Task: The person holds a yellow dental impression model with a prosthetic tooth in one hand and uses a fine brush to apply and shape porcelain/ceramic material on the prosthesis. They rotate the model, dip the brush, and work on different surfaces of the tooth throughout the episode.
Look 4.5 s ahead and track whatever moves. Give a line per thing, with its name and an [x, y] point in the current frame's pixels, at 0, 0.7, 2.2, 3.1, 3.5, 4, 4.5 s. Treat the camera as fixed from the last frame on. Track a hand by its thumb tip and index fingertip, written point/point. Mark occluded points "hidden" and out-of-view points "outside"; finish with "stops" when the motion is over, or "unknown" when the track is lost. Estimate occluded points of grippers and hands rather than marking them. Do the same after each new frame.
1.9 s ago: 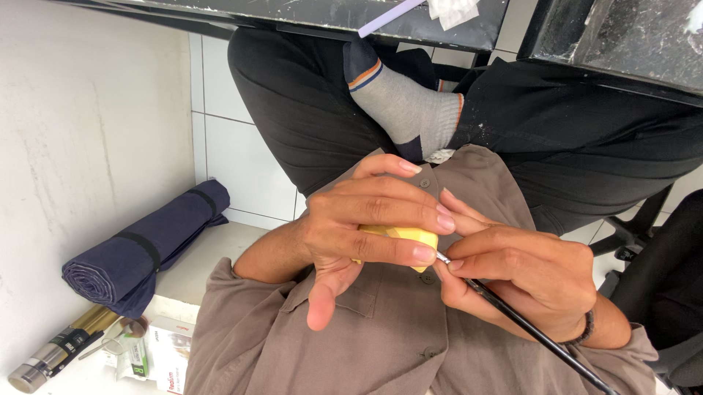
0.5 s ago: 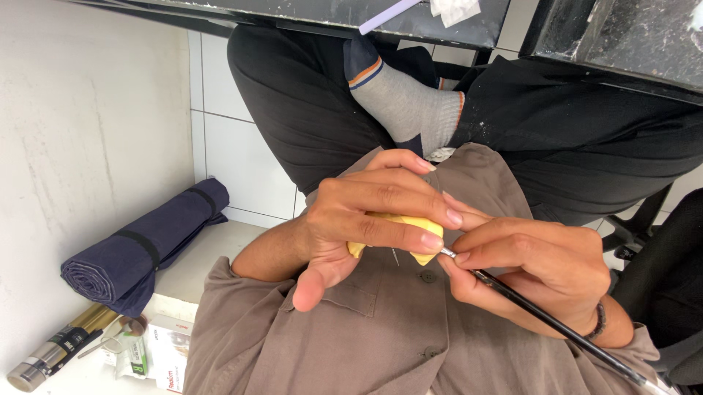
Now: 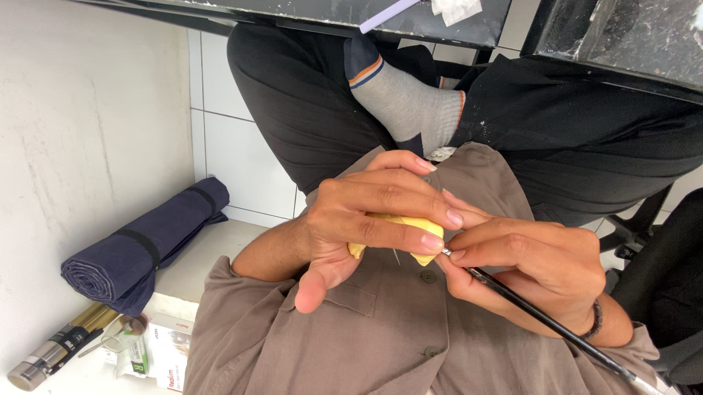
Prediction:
yellow dental model: [402, 235] [404, 238] [332, 163] [358, 179] [406, 201] [411, 204] [414, 203]
black-handled fine brush: [549, 320] [554, 320] hidden [612, 137] [587, 236] [594, 245] [593, 248]
left hand: [276, 304]/[430, 241] [283, 309]/[431, 244] [221, 200]/[332, 146] [248, 225]/[388, 162] [316, 293]/[443, 199] [330, 307]/[450, 199] [339, 314]/[450, 197]
right hand: [440, 264]/[458, 253] [442, 263]/[457, 248] outside [561, 126]/[566, 117] [470, 211]/[487, 205] [471, 201]/[492, 205] [471, 203]/[491, 207]

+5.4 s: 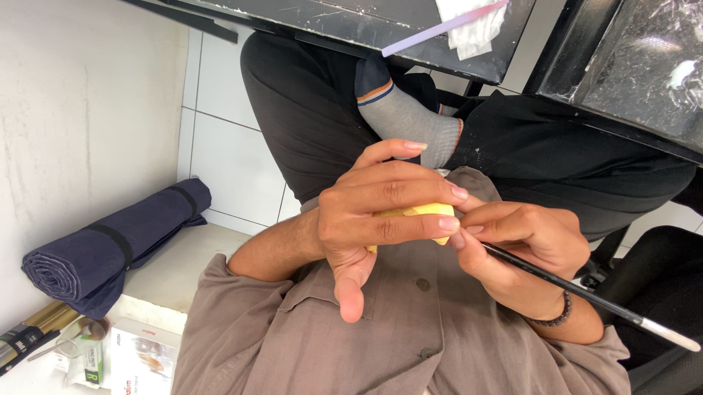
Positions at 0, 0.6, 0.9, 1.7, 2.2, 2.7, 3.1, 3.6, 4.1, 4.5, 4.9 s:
black-handled fine brush: [568, 285] [564, 290] [564, 292] [561, 302] [560, 304] [558, 310] stops
left hand: [331, 326]/[448, 221] [326, 328]/[444, 224] [328, 327]/[444, 225] [319, 327]/[442, 228] [321, 328]/[443, 228] [320, 330]/[443, 229] [321, 332]/[440, 231] [318, 332]/[441, 231] [320, 332]/[442, 233] [312, 324]/[440, 229] [313, 324]/[441, 229]
right hand: [455, 231]/[479, 236] [452, 235]/[475, 239] [453, 235]/[475, 238] [450, 243]/[474, 245] [449, 243]/[475, 247] [448, 247]/[473, 250] [442, 253]/[467, 252] [445, 258]/[468, 256] [447, 257]/[472, 255] stops

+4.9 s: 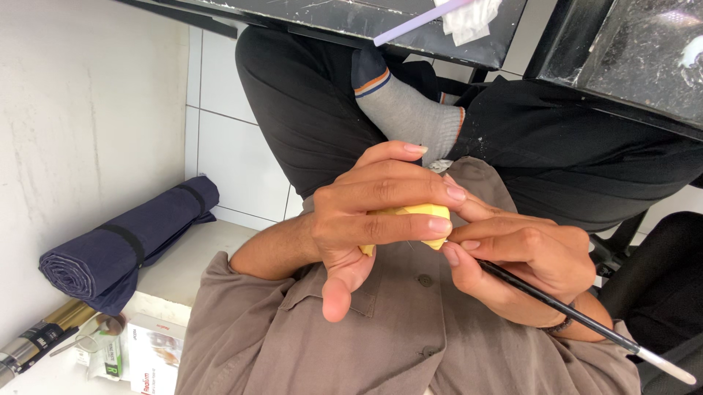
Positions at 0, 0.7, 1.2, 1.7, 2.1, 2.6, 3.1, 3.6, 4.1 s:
yellow dental model: [410, 226] [407, 230] [403, 236] [395, 235] [402, 223] [404, 221] [381, 208] [400, 194] [399, 211]
black-handled fine brush: [562, 307] [570, 314] [559, 322] [569, 283] [573, 295] [572, 297] [567, 266] [681, 217] [670, 219]
left hand: [312, 320]/[441, 222] [300, 321]/[435, 228] [294, 322]/[427, 238] [324, 351]/[416, 238] [323, 344]/[430, 222] [328, 340]/[431, 221] [244, 268]/[405, 189] [335, 71]/[432, 191] [367, 84]/[431, 224]
right hand: [448, 245]/[470, 244] [454, 251]/[479, 251] [449, 259]/[469, 260] [460, 238]/[484, 235] [449, 220]/[485, 229] [440, 226]/[475, 231] [498, 236]/[521, 224] outside/[624, 176] outside/[650, 193]

